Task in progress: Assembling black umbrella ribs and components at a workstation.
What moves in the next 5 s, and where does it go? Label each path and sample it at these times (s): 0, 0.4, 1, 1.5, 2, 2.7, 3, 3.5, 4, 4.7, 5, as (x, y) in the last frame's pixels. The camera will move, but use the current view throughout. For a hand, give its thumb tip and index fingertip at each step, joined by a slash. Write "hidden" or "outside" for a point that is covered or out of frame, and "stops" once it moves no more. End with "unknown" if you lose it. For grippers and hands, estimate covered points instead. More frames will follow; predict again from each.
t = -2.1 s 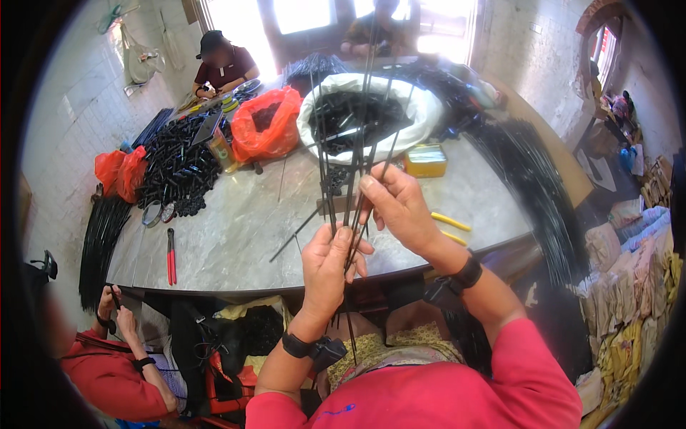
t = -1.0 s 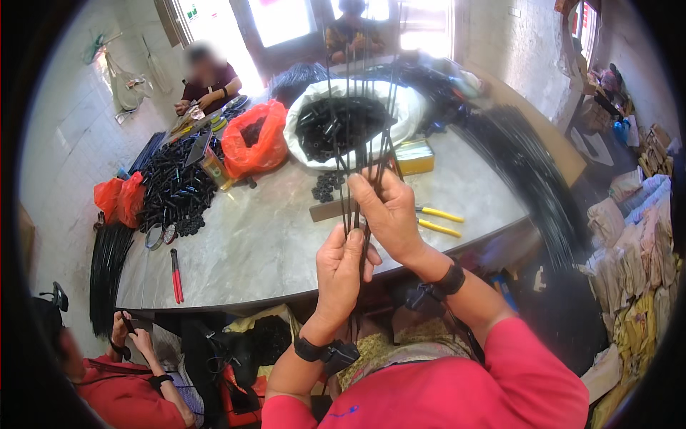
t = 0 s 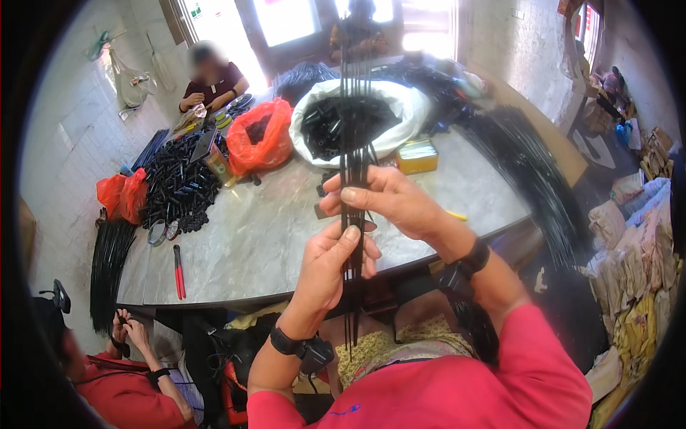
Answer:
bundle of black umbrella ribs: (353, 193) (336, 196) (348, 203) (372, 225) (388, 243) (375, 246) (380, 247) (375, 237) (375, 237) (369, 243) (369, 242)
left hand: (353, 224)/(371, 227) (334, 219)/(352, 224) (355, 210)/(370, 215) (379, 244)/(394, 234) (391, 288)/(398, 286) (383, 287)/(390, 286) (385, 288)/(392, 287) (353, 279)/(353, 275) (379, 223)/(384, 208) (370, 225)/(376, 210) (372, 224)/(378, 213)
right hand: (349, 187)/(334, 187) (418, 124)/(388, 140) (353, 170)/(339, 208) (415, 180)/(390, 241) (361, 152)/(353, 173) (382, 277)/(372, 249) (371, 272)/(370, 267) (369, 271)/(373, 269) (369, 274)/(372, 272) (367, 279)/(370, 271) (366, 281)/(368, 273)

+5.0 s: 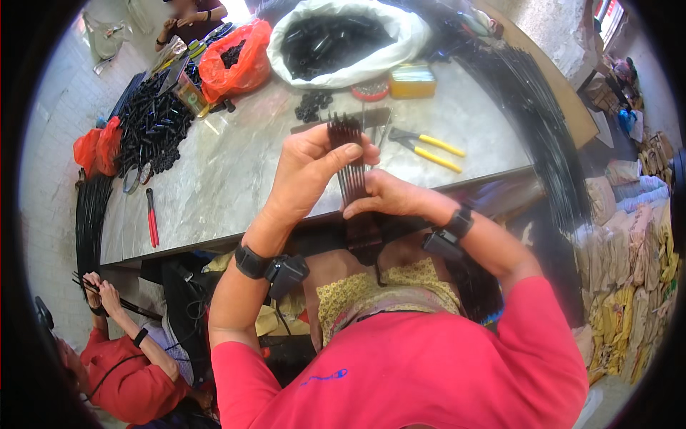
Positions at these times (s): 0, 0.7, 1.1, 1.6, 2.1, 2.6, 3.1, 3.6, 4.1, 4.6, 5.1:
bundle of black umbrella ribs: (353, 172) (344, 169) (335, 163) (343, 151) (341, 161) (340, 172) (337, 174) (328, 187) (326, 188) stops
left hand: (357, 149)/(365, 136) (324, 131)/(327, 123) (307, 133)/(310, 130) (319, 119)/(321, 116) (319, 142)/(323, 140) (319, 157)/(318, 154) (314, 161)/(318, 158) (316, 162)/(317, 159) (315, 166)/(319, 162) (312, 167)/(314, 161) (310, 167)/(310, 160)
right hand: (348, 217)/(350, 208) (384, 140)/(374, 170) (360, 119)/(342, 146) (354, 97)/(356, 92) (365, 131)/(362, 117) (350, 134)/(354, 138) (341, 129)/(350, 131) (345, 151)/(354, 153) (349, 149)/(350, 149) (337, 148)/(344, 149) (327, 164)/(334, 156)

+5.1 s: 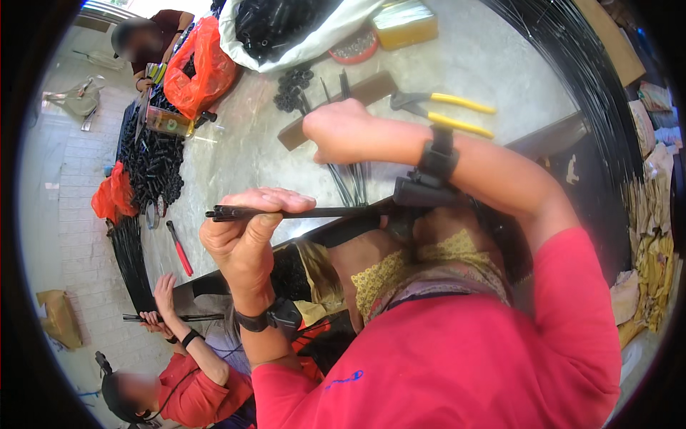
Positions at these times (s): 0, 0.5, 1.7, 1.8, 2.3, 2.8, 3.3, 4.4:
left hand: (275, 215)/(273, 204) (277, 224)/(274, 221) (284, 224)/(280, 215) (288, 221)/(282, 215) (278, 218)/(271, 205) (277, 210)/(275, 203) (278, 214)/(275, 203) (274, 202)/(276, 191)
right hand: (323, 157)/(329, 144) (319, 140)/(336, 138) (347, 148)/(343, 145) (339, 144)/(344, 140) (330, 148)/(342, 154) (339, 138)/(339, 142) (331, 136)/(331, 136) (366, 107)/(372, 93)

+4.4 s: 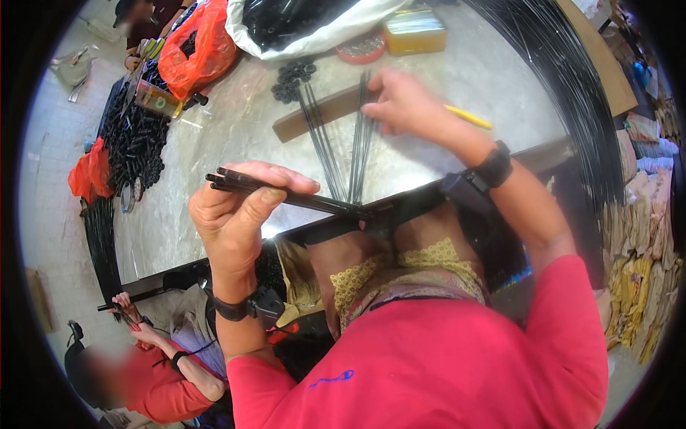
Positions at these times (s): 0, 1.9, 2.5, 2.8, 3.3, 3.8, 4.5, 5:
bundle of black umbrella ribs: (327, 195) (338, 180) (323, 195) (327, 184) (334, 188) (320, 195) (327, 193) (324, 189)
left hand: (279, 190)/(281, 179) (318, 156)/(328, 132) (308, 202)/(314, 190) (294, 206)/(290, 202) (290, 211)/(282, 203) (288, 191)/(294, 179) (288, 185)/(294, 173) (294, 178)/(297, 168)
right hand: (368, 108)/(376, 95) (359, 221)/(334, 178) (357, 222)/(333, 171) (344, 170)/(340, 144) (339, 150)/(353, 125) (341, 153)/(350, 112) (354, 121)/(358, 116) (338, 112)/(346, 96)

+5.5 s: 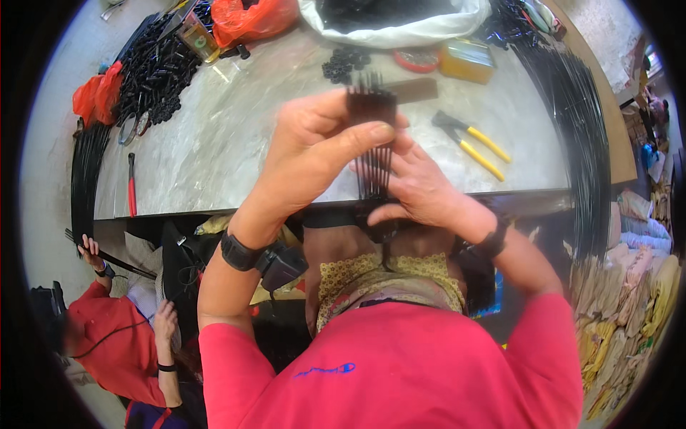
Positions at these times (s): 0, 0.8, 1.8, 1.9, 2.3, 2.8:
bundle of black umbrella ribs: (373, 156) (371, 155) (369, 159) (368, 155) (397, 145) (395, 134)
brown wooden block: (399, 92) (399, 92) (399, 92) (399, 92) (399, 92) (368, 98)
left hand: (385, 129)/(395, 115) (388, 144)/(401, 122) (377, 151)/(379, 151) (374, 154)/(376, 157) (356, 165)/(362, 166) (378, 170)/(373, 172)
right hand: (376, 213)/(369, 163) (367, 208)/(357, 159) (363, 203)/(364, 156) (364, 206)/(366, 159) (392, 196)/(379, 140) (399, 109)/(405, 96)

